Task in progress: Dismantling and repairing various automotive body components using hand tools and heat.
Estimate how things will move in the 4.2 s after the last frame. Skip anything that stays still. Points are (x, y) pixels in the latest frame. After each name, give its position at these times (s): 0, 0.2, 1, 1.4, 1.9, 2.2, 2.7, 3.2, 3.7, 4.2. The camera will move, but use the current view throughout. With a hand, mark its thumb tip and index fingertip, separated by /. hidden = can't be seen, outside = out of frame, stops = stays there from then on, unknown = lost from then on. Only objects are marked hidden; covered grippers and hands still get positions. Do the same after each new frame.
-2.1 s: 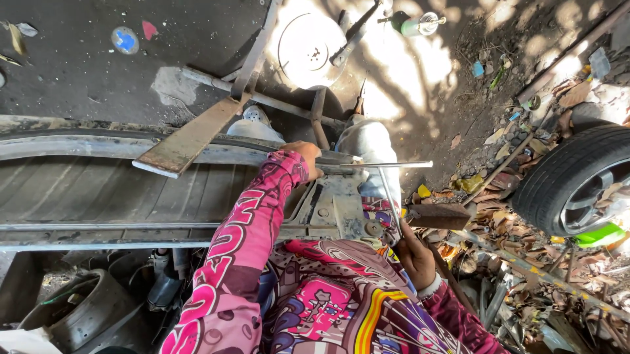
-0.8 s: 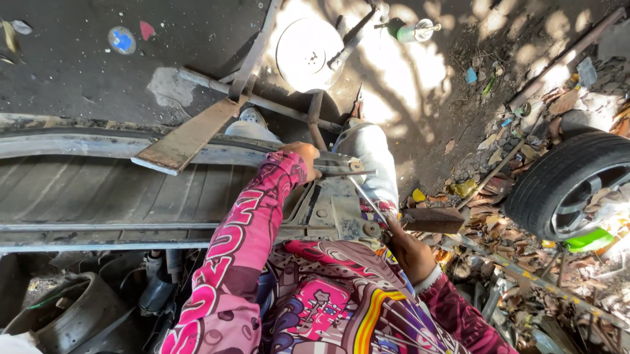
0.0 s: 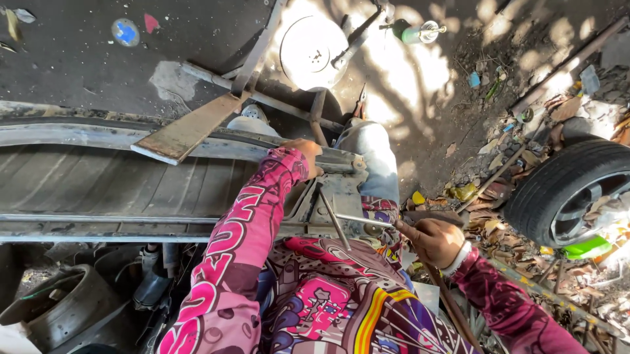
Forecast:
grey metal car body panel: (167, 185) (166, 186) (165, 185) (162, 181) (180, 217) (213, 226) (295, 267) (228, 353) outside outside
T-handle socket wrench: (356, 219) (356, 205) (366, 205) (381, 189) (396, 157) (443, 152) (449, 191) (279, 334) (458, 232) hidden
left hand: (321, 175)/(316, 160) (320, 174)/(316, 159) (321, 176)/(317, 158) (321, 174)/(316, 157) (324, 179)/(315, 159) (325, 176)/(318, 148) (341, 270)/(291, 240) (252, 351)/(225, 353) outside outside
right hand: (417, 236)/(397, 220) (421, 231)/(397, 209) (417, 230)/(402, 207) (414, 225)/(402, 207) (369, 227)/(384, 214) (387, 237)/(403, 231) (400, 308)/(402, 280) outside (439, 314)/(436, 270) outside

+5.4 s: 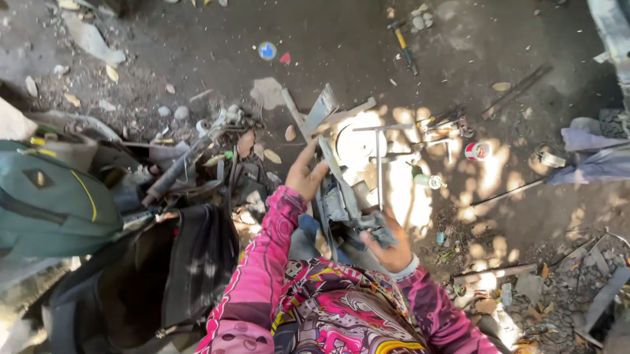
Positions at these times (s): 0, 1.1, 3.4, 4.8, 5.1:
grey metal car body panel: (337, 202) (341, 208) (344, 195) (335, 227) (334, 226)
T-handle socket wrench: (379, 162) (363, 195) (380, 193) hidden hidden
orange-handled long-nose pliers: (367, 195) (367, 195) (391, 205) (401, 229) (397, 230)
left hand: (326, 164)/(315, 141) (342, 244)/(329, 215) (353, 237)/(341, 212) (368, 252)/(365, 250) (367, 249)/(365, 253)
right hand: (363, 234)/(365, 221) (371, 224)/(378, 217) (387, 218)/(394, 210) (385, 273)/(386, 250) (383, 274)/(384, 251)

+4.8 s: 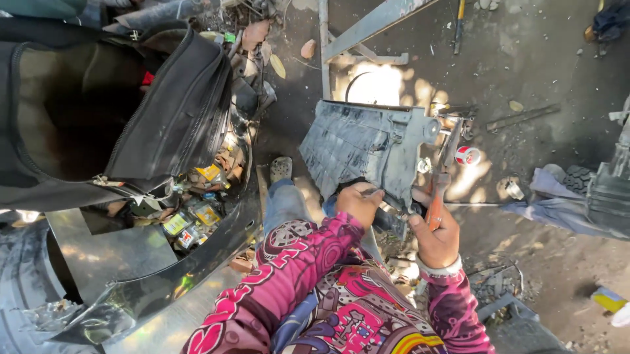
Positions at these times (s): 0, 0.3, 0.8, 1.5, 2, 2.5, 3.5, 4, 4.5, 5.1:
grey metal car body panel: (362, 152) (362, 150) (357, 143) (427, 167) (418, 194) (420, 202) (425, 206) (411, 203) (408, 186) (417, 178)
orange-handled long-nose pliers: (441, 179) (437, 178) (426, 186) (476, 224) (395, 239) (399, 239) (403, 241) (394, 241) (384, 309) (397, 283)
left hand: (383, 193)/(378, 192) (382, 190)/(376, 195) (399, 200)/(407, 156) (438, 220)/(444, 199) (448, 186)/(433, 163) (447, 193)/(435, 172) (450, 210)/(437, 187) (416, 207)/(427, 185) (417, 179)/(433, 153) (429, 185)/(429, 161)
right hand: (412, 217)/(418, 194) (409, 217)/(416, 195) (418, 228)/(418, 203) (440, 254)/(451, 243) (376, 273)/(381, 254) (385, 267)/(390, 246) (390, 276)/(392, 258) (378, 269)/(380, 264) (371, 316)/(367, 307) (381, 315)/(381, 310)

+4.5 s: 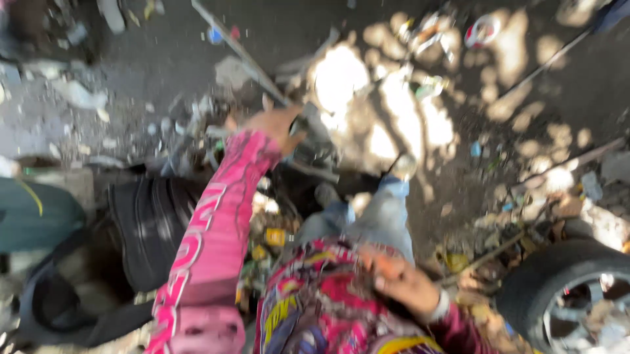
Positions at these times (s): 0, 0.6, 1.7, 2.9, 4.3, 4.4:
grey metal car body panel: (307, 146) (306, 133) (318, 140) (282, 172) (252, 160) (247, 143)
orange-handled long-nose pliers: (379, 261) (382, 227) (381, 226) (412, 205) (375, 217) (378, 216)
left hand: (305, 134)/(300, 103) (318, 129)/(303, 112) (323, 132)/(315, 122) (286, 225)/(295, 205) (259, 199)/(263, 184) (260, 179)/(262, 166)
right hand: (375, 275)/(370, 269) (392, 268)/(390, 262) (390, 263)/(387, 255) (415, 243)/(416, 235) (383, 253)/(386, 247) (385, 253)/(387, 248)

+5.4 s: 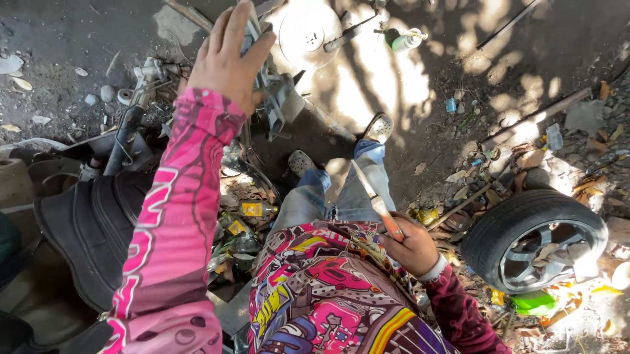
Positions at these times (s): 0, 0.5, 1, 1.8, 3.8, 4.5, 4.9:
grey metal car body panel: (271, 84) (280, 51) (280, 51) (280, 51) (259, 75) (250, 53) (250, 53)
orange-handled long-nose pliers: (377, 203) (414, 155) (502, 89) (491, 61) hidden (338, 199) (383, 162)
left hand: (266, 96)/(269, 36) (226, 171)/(222, 170) (424, 204)/(416, 201) (431, 208)/(418, 210) (314, 176)/(320, 159) (274, 239)/(280, 218) (343, 206)/(343, 205)
right hand: (380, 238)/(383, 229) (416, 188)/(415, 178) (506, 109)/(515, 103) (516, 95)/(508, 90) unknown

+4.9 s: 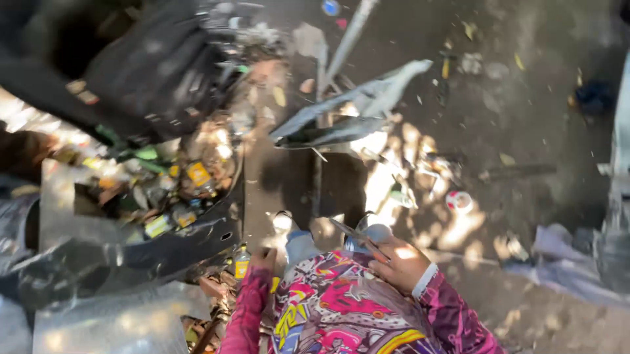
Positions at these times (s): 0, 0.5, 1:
orange-handled long-nose pliers: (359, 239) (487, 246) (546, 207)
left hand: (274, 249)/(272, 249) (330, 231)/(321, 231) (443, 187)/(431, 182)
right hand: (373, 267)/(376, 255) (486, 255)/(489, 259) (553, 226)/(551, 229)

